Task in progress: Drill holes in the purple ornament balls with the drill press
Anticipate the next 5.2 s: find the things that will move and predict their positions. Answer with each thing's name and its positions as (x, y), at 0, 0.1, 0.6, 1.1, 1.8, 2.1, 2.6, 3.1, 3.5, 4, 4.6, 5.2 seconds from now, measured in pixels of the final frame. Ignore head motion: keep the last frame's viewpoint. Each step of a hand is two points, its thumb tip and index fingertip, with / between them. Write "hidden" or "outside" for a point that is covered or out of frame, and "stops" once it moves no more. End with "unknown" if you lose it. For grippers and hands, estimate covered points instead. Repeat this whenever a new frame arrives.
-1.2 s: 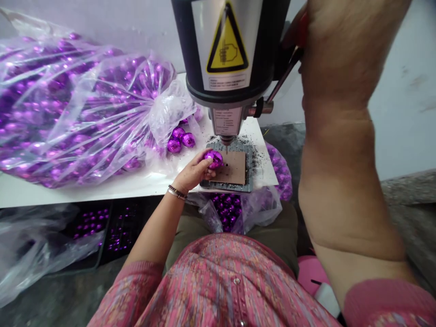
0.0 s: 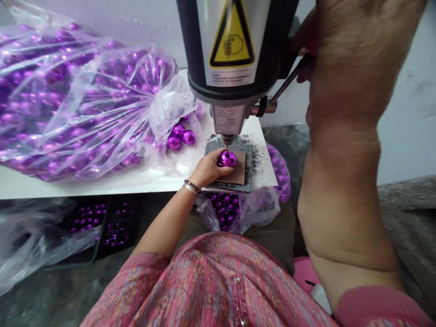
shiny purple ornament ball: (228, 161) (227, 161) (228, 161) (228, 160) (228, 161) (228, 161) (227, 161) (228, 161) (224, 173) (228, 223) hidden hidden
shiny purple ornament ball: (189, 137) (189, 137) (189, 137) (189, 137) (189, 137) (189, 137) (189, 137) (189, 137) (189, 137) (189, 137) (189, 136) (211, 157)
drill press lever with red knob: (294, 73) (297, 77) (277, 112) (272, 122) (274, 126) (274, 128) (272, 132) (279, 119) (294, 97) (291, 101) (287, 102) (286, 106)
left hand: (231, 170)/(227, 150) (232, 170)/(228, 150) (232, 170)/(229, 152) (232, 169)/(228, 150) (232, 170)/(229, 152) (233, 169)/(229, 151) (233, 169)/(229, 152) (233, 170)/(229, 152) (226, 184)/(226, 163) (221, 196)/(223, 176) (194, 138)/(191, 134) (215, 155)/(212, 153)
right hand: outside/(291, 24) outside/(306, 47) (282, 66)/(285, 123) (281, 120)/(278, 145) (280, 136)/(275, 151) (277, 138)/(276, 154) (271, 145)/(269, 155) (310, 89)/(280, 132) (329, 10)/(305, 86) (333, 15)/(301, 98) (324, 28)/(288, 105) (329, 32)/(295, 104)

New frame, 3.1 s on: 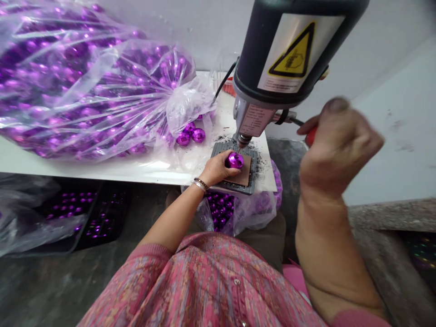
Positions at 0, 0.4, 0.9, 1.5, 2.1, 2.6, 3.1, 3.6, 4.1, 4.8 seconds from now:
shiny purple ornament ball: (235, 162) (231, 172) (230, 220) hidden hidden hidden hidden hidden hidden hidden
shiny purple ornament ball: (198, 135) (198, 135) (198, 135) (199, 134) (221, 155) (228, 158) (233, 160) stops
drill press lever with red knob: (303, 126) (318, 110) (316, 113) (315, 113) (313, 116) (313, 117) (310, 119) (296, 126) (294, 133) (303, 124)
left hand: (238, 171)/(236, 154) (232, 183)/(234, 163) (226, 193)/(229, 175) (203, 136)/(200, 132) (226, 154)/(221, 152) (233, 166)/(230, 152) (237, 170)/(236, 151) stops
right hand: (339, 104)/(300, 138) (360, 48)/(329, 102) (365, 52)/(325, 112) (358, 60)/(313, 115) (362, 64)/(320, 116) (351, 67)/(323, 120) (343, 75)/(316, 125) (306, 127)/(297, 148) (299, 139)/(286, 152) (334, 103)/(302, 136)

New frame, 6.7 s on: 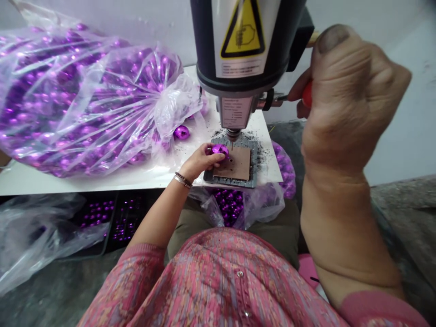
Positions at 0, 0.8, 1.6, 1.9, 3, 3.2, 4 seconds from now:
shiny purple ornament ball: (219, 153) (232, 157) (229, 154) (232, 155) (232, 157) (232, 156) hidden
drill press lever with red knob: (293, 97) (293, 101) (291, 103) (290, 103) (280, 121) (277, 128) (292, 102)
left hand: (225, 155)/(221, 149) (237, 165)/(233, 145) (234, 160)/(232, 147) (238, 164)/(234, 146) (238, 165)/(235, 150) (238, 165)/(234, 151) (214, 168)/(214, 155)
right hand: (332, 27)/(306, 95) (327, 44)/(316, 105) (325, 49)/(313, 106) (319, 56)/(309, 107) (285, 136)/(274, 142) (277, 145)/(268, 149) (335, 48)/(302, 112)

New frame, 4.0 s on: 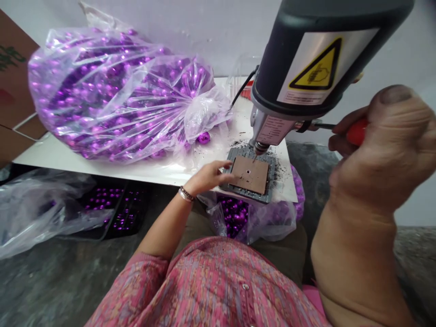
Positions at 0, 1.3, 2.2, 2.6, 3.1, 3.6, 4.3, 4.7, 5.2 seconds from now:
shiny purple ornament ball: (203, 138) (241, 163) (250, 166) (248, 166) (240, 163) (245, 164) (251, 167) stops
drill press lever with red knob: (339, 129) (338, 130) (337, 132) (334, 132) (339, 133) (342, 133) (326, 133) (321, 140) (317, 143)
left hand: (232, 175)/(233, 162) (244, 173)/(242, 155) (252, 177)/(252, 160) (253, 177)/(251, 160) (241, 160)/(242, 160) (250, 169)/(248, 161) (254, 176)/(253, 164) (254, 175)/(253, 162) (253, 176)/(252, 160)
right hand: (398, 91)/(345, 139) (398, 105)/(339, 143) (389, 107)/(331, 138) (377, 112)/(332, 141) (376, 111)/(340, 146) (381, 112)/(346, 148) (347, 131)/(322, 149) (330, 148)/(314, 158) (319, 161)/(305, 162)

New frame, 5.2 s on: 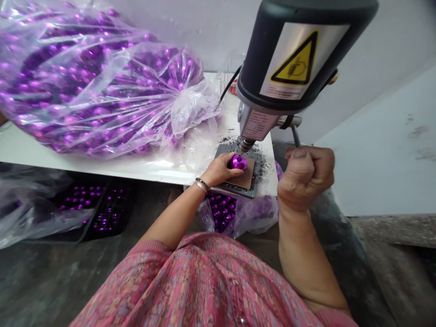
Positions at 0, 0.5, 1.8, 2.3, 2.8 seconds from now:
drill press lever with red knob: (297, 140) (294, 143) hidden hidden (324, 103)
large clear bag of purple balls: (101, 85) (101, 85) (101, 85) (111, 88) (110, 89)
left hand: (240, 172)/(239, 157) (241, 172)/(240, 158) (224, 216)/(224, 188) (169, 142)/(156, 139) (152, 130)/(144, 126)

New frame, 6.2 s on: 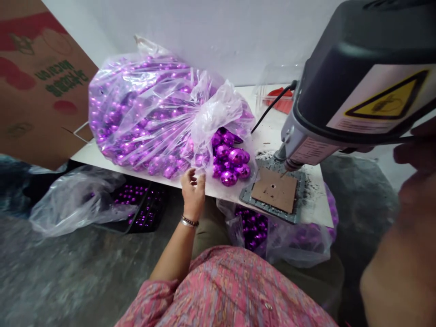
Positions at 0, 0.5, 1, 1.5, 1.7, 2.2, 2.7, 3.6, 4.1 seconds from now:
shiny purple ornament ball: (228, 178) (228, 178) (226, 183) (229, 186) (240, 190) (262, 183) (268, 179) (276, 181) (276, 181)
drill press lever with red knob: hidden hidden (415, 145) (415, 145) (414, 144) (422, 146) (419, 147) (392, 160) (376, 160)
left hand: (201, 174)/(194, 170) (175, 164)/(176, 163) (230, 188)/(226, 175) (227, 187)/(225, 176) (234, 188)/(240, 182) (265, 188)/(261, 175) (275, 184)/(270, 173) (279, 191)/(276, 169) (278, 191)/(277, 170)

